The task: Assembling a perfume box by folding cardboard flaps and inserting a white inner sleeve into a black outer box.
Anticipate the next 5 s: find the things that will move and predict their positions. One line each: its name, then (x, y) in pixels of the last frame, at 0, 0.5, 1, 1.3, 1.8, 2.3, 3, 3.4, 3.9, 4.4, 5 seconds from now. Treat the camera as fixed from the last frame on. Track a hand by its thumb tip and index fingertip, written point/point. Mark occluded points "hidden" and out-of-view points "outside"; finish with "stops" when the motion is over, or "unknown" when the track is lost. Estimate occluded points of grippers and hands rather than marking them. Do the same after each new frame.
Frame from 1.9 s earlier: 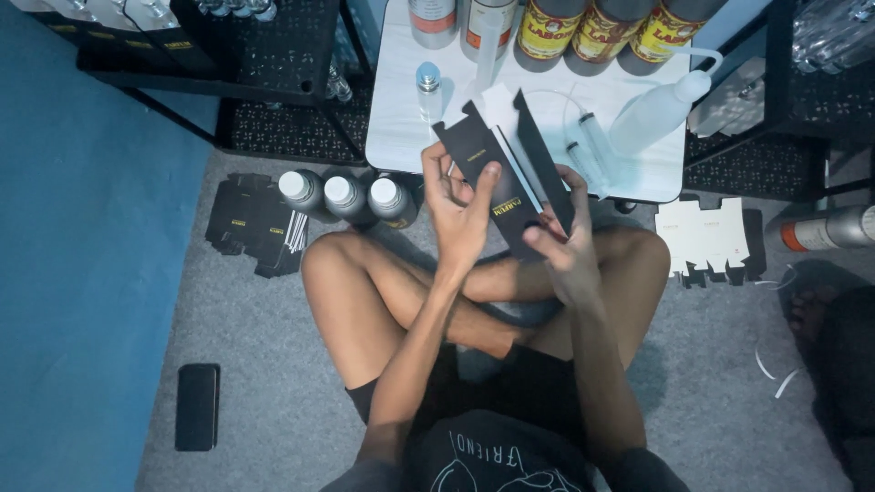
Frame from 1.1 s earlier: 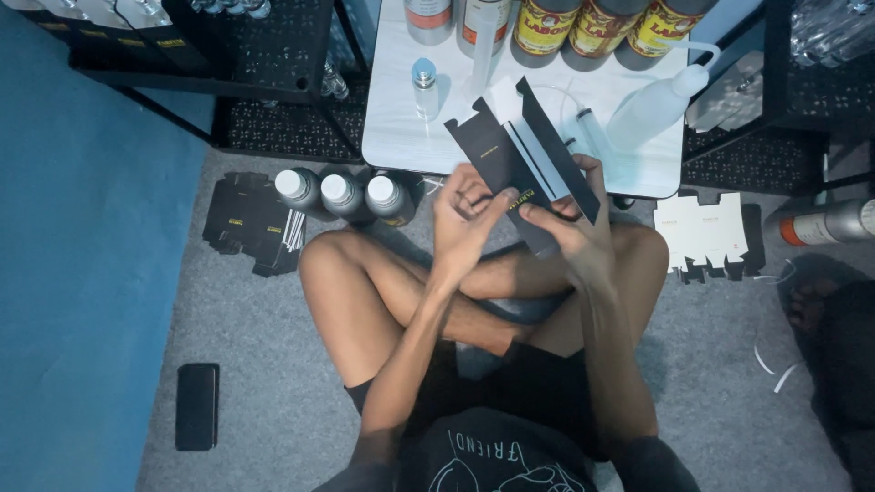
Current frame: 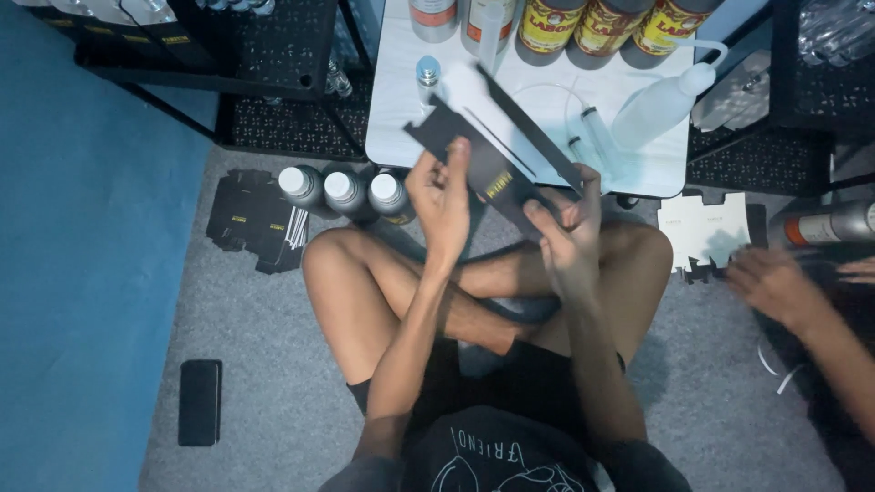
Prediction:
black perfume box with white inside: (502, 150) (502, 161) (511, 168) (507, 173) (493, 182) (492, 182) (519, 171) (531, 175) (535, 171) (547, 171) (543, 169)
left hand: (456, 145)/(469, 153) (459, 174)/(469, 174) (456, 175)/(494, 201) (454, 193)/(483, 206) (443, 192)/(468, 223) (440, 199)/(466, 210) (447, 184)/(485, 213) (465, 185)/(476, 197) (491, 203)/(463, 167) (482, 202)/(475, 201) (504, 199)/(484, 183)
right hand: (528, 201)/(563, 172) (506, 205)/(522, 220) (543, 199)/(546, 213) (532, 197)/(517, 240) (537, 210)/(526, 228) (545, 205)/(532, 231) (567, 195)/(548, 231) (573, 195)/(556, 236) (579, 198)/(563, 215) (565, 213)/(597, 188) (525, 220)/(528, 211)

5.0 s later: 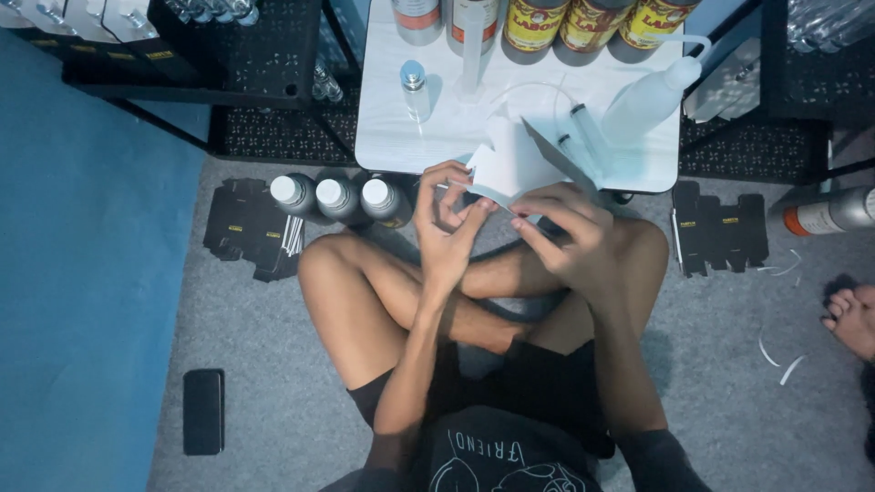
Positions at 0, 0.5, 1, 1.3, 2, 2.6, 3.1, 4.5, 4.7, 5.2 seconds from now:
black perfume box with white inside: (526, 167) (506, 194) (506, 192) (505, 197) (502, 252) (514, 251) (515, 262) (532, 289) (532, 287) (526, 268)
left hand: (489, 198)/(469, 183) (531, 221)/(501, 179) (523, 216)/(511, 175) (514, 222)/(503, 178) (458, 213)/(466, 189) (468, 199)/(472, 188) (462, 216)/(470, 210) (473, 263)/(464, 244) (475, 238)/(479, 226) (473, 219)/(485, 207)
right hand: (511, 218)/(513, 210) (529, 207)/(526, 203) (526, 203)/(519, 193) (528, 202)/(537, 177) (558, 208)/(545, 186) (580, 193)/(568, 186) (572, 208)/(558, 197) (577, 212)/(554, 218) (584, 206)/(553, 216) (581, 222)/(552, 195)

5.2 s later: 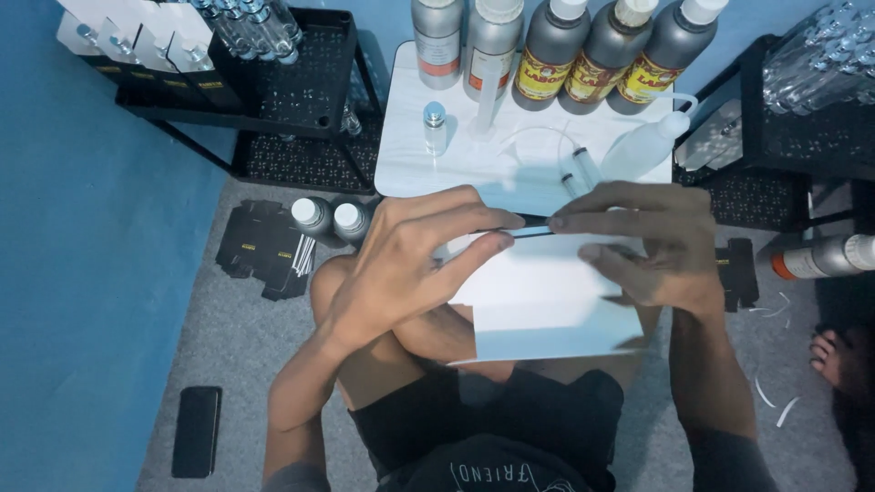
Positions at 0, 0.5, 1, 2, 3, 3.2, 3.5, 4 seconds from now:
black perfume box with white inside: (541, 290) (537, 274) (532, 268) (536, 257) (551, 272) (541, 264) (537, 272) (539, 297)
left hand: (498, 242)/(509, 233) (493, 229)/(504, 218) (487, 220)/(500, 212) (486, 210)/(483, 220) (508, 223)/(502, 229) (503, 215)/(504, 216) (510, 225)/(516, 216) (541, 243)/(525, 252)
right hand: (590, 253)/(565, 227) (568, 224)/(561, 205) (559, 215)/(550, 199) (572, 194)/(565, 195) (595, 215)/(587, 204) (585, 213)/(581, 199) (571, 222)/(564, 219) (573, 240)/(574, 237)

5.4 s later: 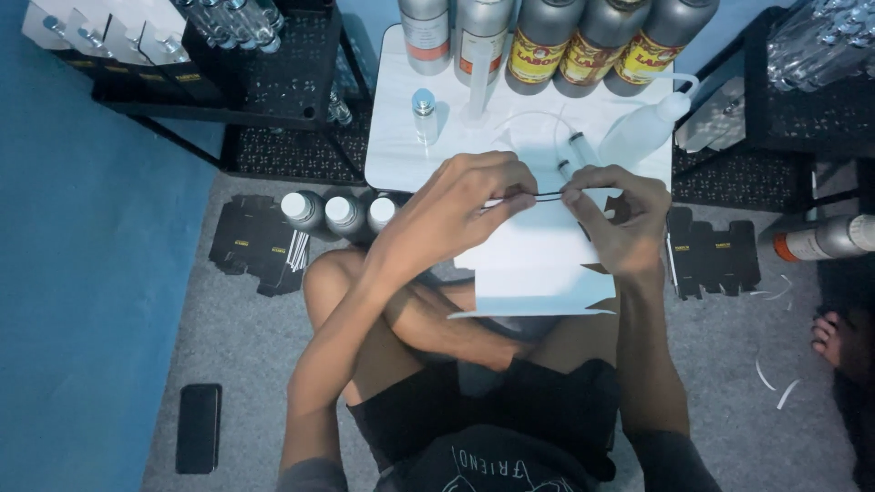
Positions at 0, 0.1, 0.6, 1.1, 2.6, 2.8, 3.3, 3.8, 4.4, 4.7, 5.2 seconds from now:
black perfume box with white inside: (530, 254) (526, 250) (533, 250) (536, 250) (526, 242) (522, 225) (515, 212) (508, 214) (507, 226) (501, 234) (500, 232)
left hand: (528, 200)/(531, 201) (522, 194)/(524, 201) (510, 202)/(495, 218) (500, 206)/(497, 218) (495, 209)/(500, 193) (484, 195)/(484, 187) (479, 185)/(504, 142) (503, 201)/(527, 161) (499, 224)/(498, 164) (500, 233)/(478, 243) (507, 238)/(503, 229)
right hand: (574, 189)/(568, 191) (566, 199)/(564, 196) (570, 184)/(565, 194) (579, 186)/(573, 197) (595, 184)/(553, 140) (629, 200)/(568, 172) (527, 263)/(533, 203) (533, 262)/(531, 217) (530, 226)/(533, 188) (526, 214)/(526, 197) (533, 206)/(531, 181)

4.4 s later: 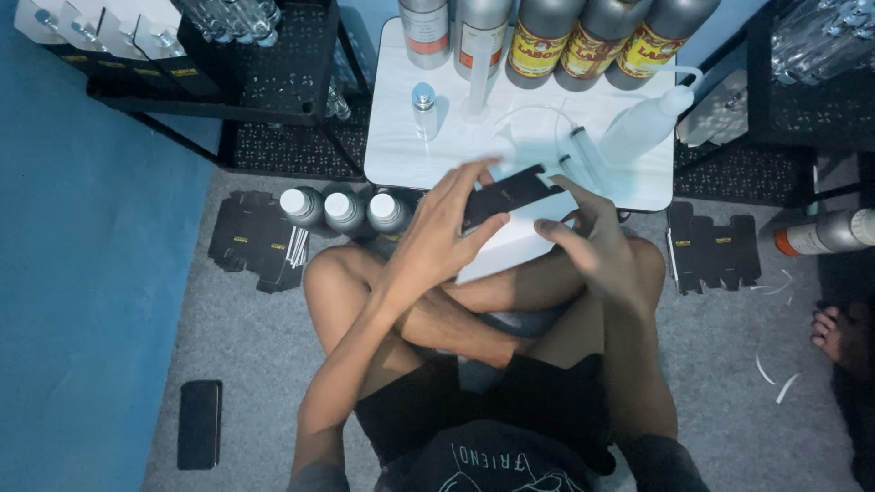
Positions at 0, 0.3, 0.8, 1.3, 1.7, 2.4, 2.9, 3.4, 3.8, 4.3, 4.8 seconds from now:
black perfume box with white inside: (511, 221) (505, 229) (504, 227) (506, 226) (505, 226) (506, 220) (501, 220) (523, 203) (522, 200) (532, 210) (537, 202)
left hand: (503, 219)/(503, 158) (505, 228)/(482, 238) (511, 233)/(507, 225) (506, 222)/(508, 214) (507, 223)/(499, 228) (515, 212)/(511, 219) (505, 229)/(501, 219) (485, 208)/(493, 196) (506, 215)/(507, 196) (495, 216)/(507, 214) (506, 185)/(501, 205)
right hand: (534, 222)/(538, 183) (531, 209)/(530, 192) (538, 201)/(537, 176) (542, 198)/(535, 180) (538, 202)/(532, 183) (537, 199)/(534, 181) (543, 201)/(541, 192) (555, 195)/(555, 185) (552, 196)/(554, 185) (569, 200)/(569, 190) (576, 193)/(577, 181)

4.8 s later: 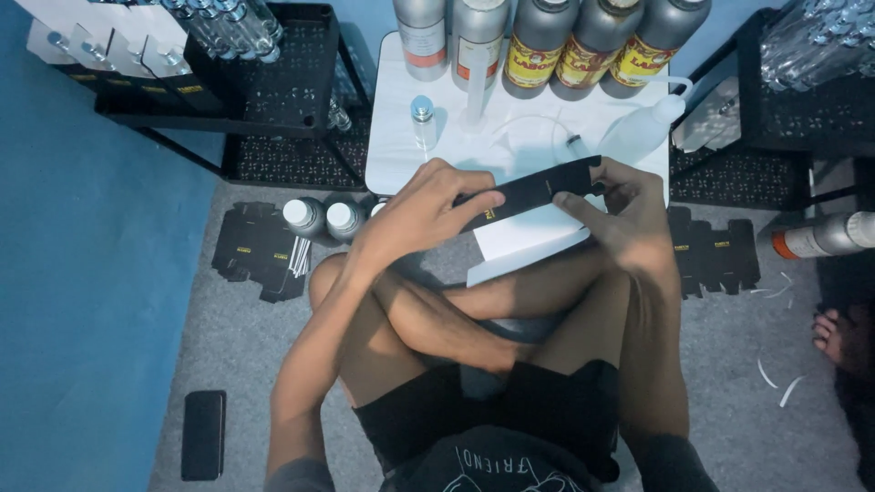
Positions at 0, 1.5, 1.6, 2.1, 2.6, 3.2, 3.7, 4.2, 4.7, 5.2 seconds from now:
black perfume box with white inside: (526, 212) (510, 194) (512, 184) (492, 196) (496, 201) (512, 203) (496, 207) (481, 218) (509, 189) (498, 181)
left hand: (495, 195)/(491, 215) (458, 229)/(394, 189) (459, 250)/(397, 208) (497, 218)/(433, 201) (482, 217)/(421, 186) (492, 221)/(470, 201) (455, 182)/(463, 182) (420, 188)/(446, 186) (497, 199)/(439, 176) (485, 198)/(452, 184)
right hand: (565, 202)/(565, 191) (549, 188)/(557, 184) (549, 185)/(558, 179) (535, 209)/(554, 161) (531, 223)/(553, 174) (542, 215)/(568, 174) (525, 217)/(546, 191) (513, 239)/(526, 210) (540, 202)/(599, 165) (511, 213)/(519, 182)

